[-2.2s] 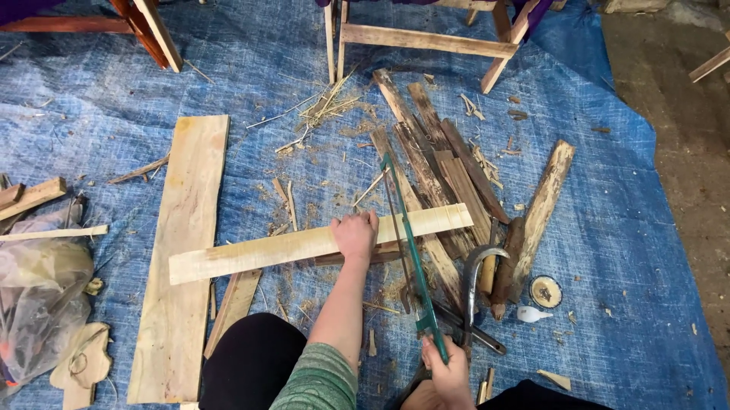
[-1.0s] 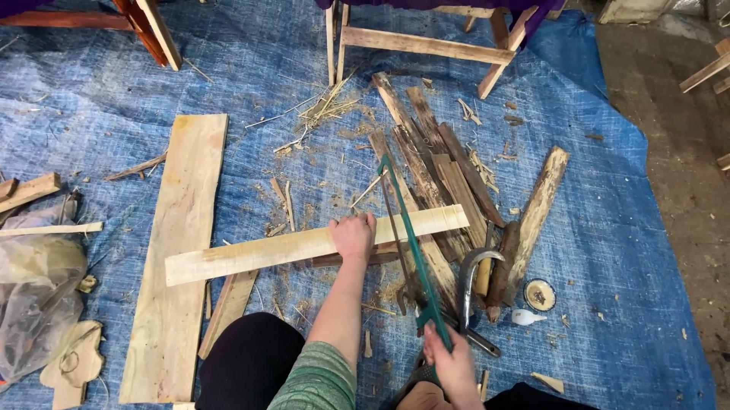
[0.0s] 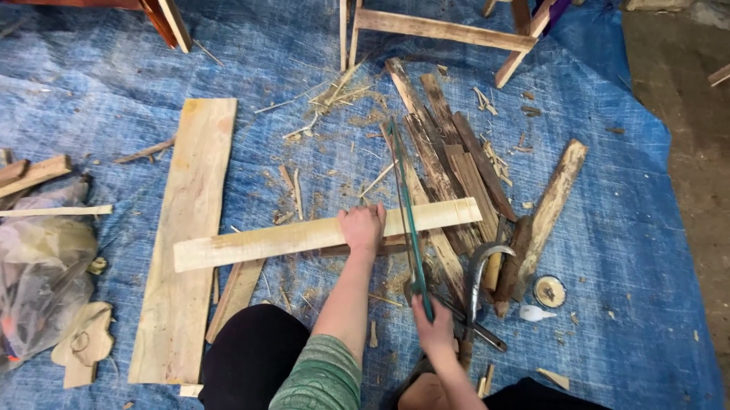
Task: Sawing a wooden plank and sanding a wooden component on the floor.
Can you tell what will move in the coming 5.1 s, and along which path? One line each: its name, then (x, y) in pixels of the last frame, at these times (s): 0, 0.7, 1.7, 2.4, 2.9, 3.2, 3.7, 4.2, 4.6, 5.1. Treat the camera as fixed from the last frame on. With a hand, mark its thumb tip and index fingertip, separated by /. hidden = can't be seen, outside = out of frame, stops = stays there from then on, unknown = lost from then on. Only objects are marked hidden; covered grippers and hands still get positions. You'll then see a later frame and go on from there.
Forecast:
green hacksaw: (408, 216) (426, 251) (411, 259) (450, 253) (420, 247) (421, 252) (413, 208) (412, 205) (422, 252) (423, 253)
right hand: (414, 300)/(409, 305) (448, 340)/(441, 348) (415, 351)/(412, 359) (456, 352)/(451, 351) (434, 340)/(426, 344) (436, 346)/(431, 355) (422, 294)/(417, 304) (418, 290)/(416, 302) (434, 344)/(431, 356) (433, 347)/(432, 354)

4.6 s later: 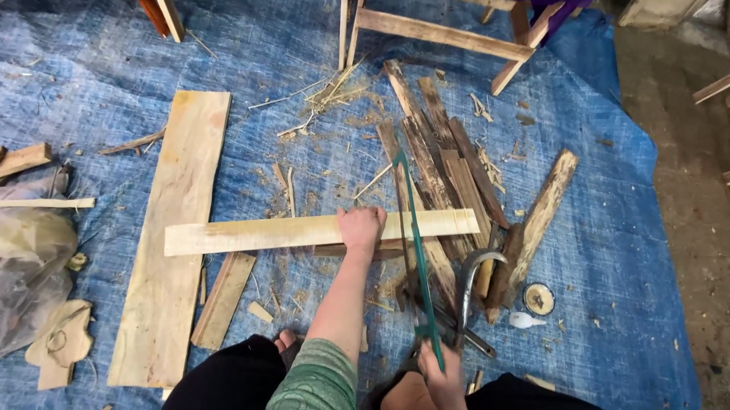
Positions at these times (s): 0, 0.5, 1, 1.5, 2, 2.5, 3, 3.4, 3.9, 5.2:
green hacksaw: (416, 256) (417, 258) (413, 266) (415, 268) (422, 258) (469, 235) (451, 251) (452, 252) (410, 276) (422, 269)
left hand: (376, 207)/(372, 220) (378, 205)/(373, 227) (377, 204)/(372, 220) (378, 205)/(371, 224) (380, 204)/(374, 218) (381, 202)/(374, 216) (410, 218)/(390, 206) (386, 203)/(382, 214) (364, 202)/(356, 213) (366, 200)/(356, 222)
right hand: (426, 349)/(423, 361) (425, 352)/(423, 359) (420, 360)/(419, 369) (425, 363)/(423, 367) (427, 350)/(424, 351) (468, 335)/(463, 335) (460, 355)/(454, 357) (453, 354)/(448, 354) (422, 363)/(420, 372) (429, 365)/(423, 373)

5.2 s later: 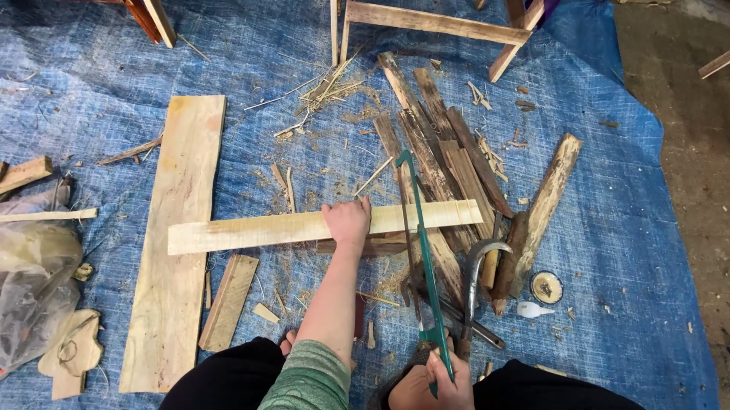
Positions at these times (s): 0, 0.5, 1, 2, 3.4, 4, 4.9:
green hacksaw: (423, 262) (414, 232) (420, 258) (420, 243) (440, 252) (427, 261) (416, 252)
right hand: (434, 357)/(428, 365) (427, 320)/(421, 326) (436, 350)/(433, 356) (425, 330)/(420, 334) (445, 345)/(440, 346) (437, 355)/(432, 364) (426, 348)/(423, 361)

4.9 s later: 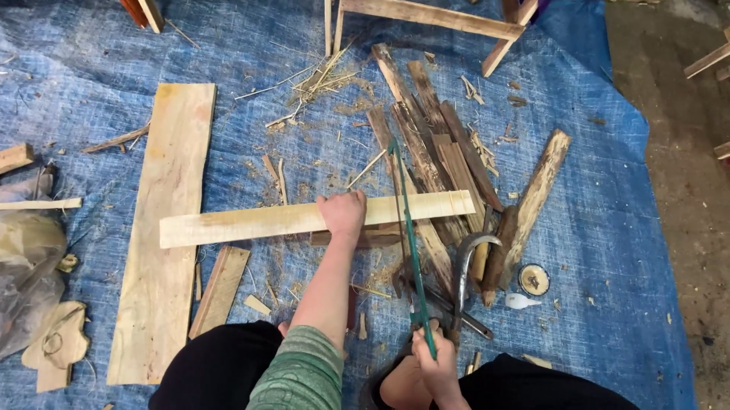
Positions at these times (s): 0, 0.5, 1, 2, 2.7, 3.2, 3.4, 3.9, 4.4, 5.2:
green hacksaw: (409, 245) (408, 241) (418, 240) (411, 247) (420, 258) (423, 276) (423, 277) (422, 283) (420, 269) (410, 250)
left hand: (356, 188)/(354, 211) (532, 375)/(494, 384) (480, 301)/(476, 298) (361, 227)/(364, 199) (376, 197)/(366, 212) (375, 199)/(367, 219) stops
right hand: (419, 339)/(415, 351) (411, 345)/(414, 329) (420, 338)/(417, 339) (418, 338)/(417, 347) (438, 357)/(432, 363) (447, 380)/(442, 388) (446, 380)/(441, 387) (443, 387)/(440, 395) (435, 372)/(430, 378) (419, 346)/(418, 358)

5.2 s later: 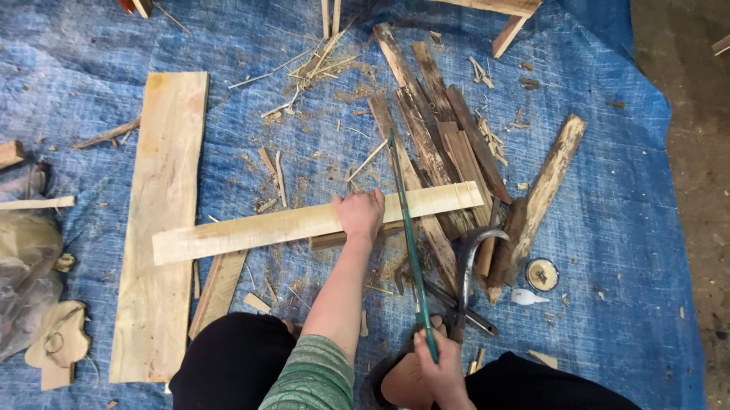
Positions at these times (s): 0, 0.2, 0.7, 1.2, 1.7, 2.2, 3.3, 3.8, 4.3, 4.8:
green hacksaw: (409, 241) (427, 249) (412, 206) (423, 259) (417, 243) (416, 250) (428, 248) (426, 246) (419, 218) (425, 243)
right hand: (417, 340)/(416, 352) (445, 351)/(438, 351) (421, 292)/(418, 300) (434, 362)/(428, 366) (432, 341)/(427, 346) (424, 350)/(423, 351) (442, 353)/(437, 355) (441, 348)/(435, 349) (435, 312)/(429, 326) (434, 343)/(427, 346)

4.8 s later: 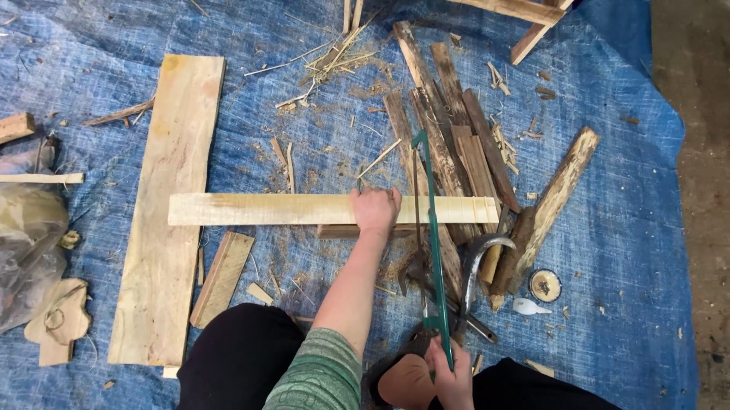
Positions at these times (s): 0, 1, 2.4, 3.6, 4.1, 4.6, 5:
green hacksaw: (432, 246) (427, 238) (429, 214) (435, 267) (434, 265) (435, 251) (434, 257)
right hand: (435, 346)/(428, 348) (429, 336)/(423, 339) (422, 312)/(417, 323) (441, 368)/(432, 372) (435, 364)/(429, 363) (438, 351)/(431, 351) (438, 360)/(433, 357)

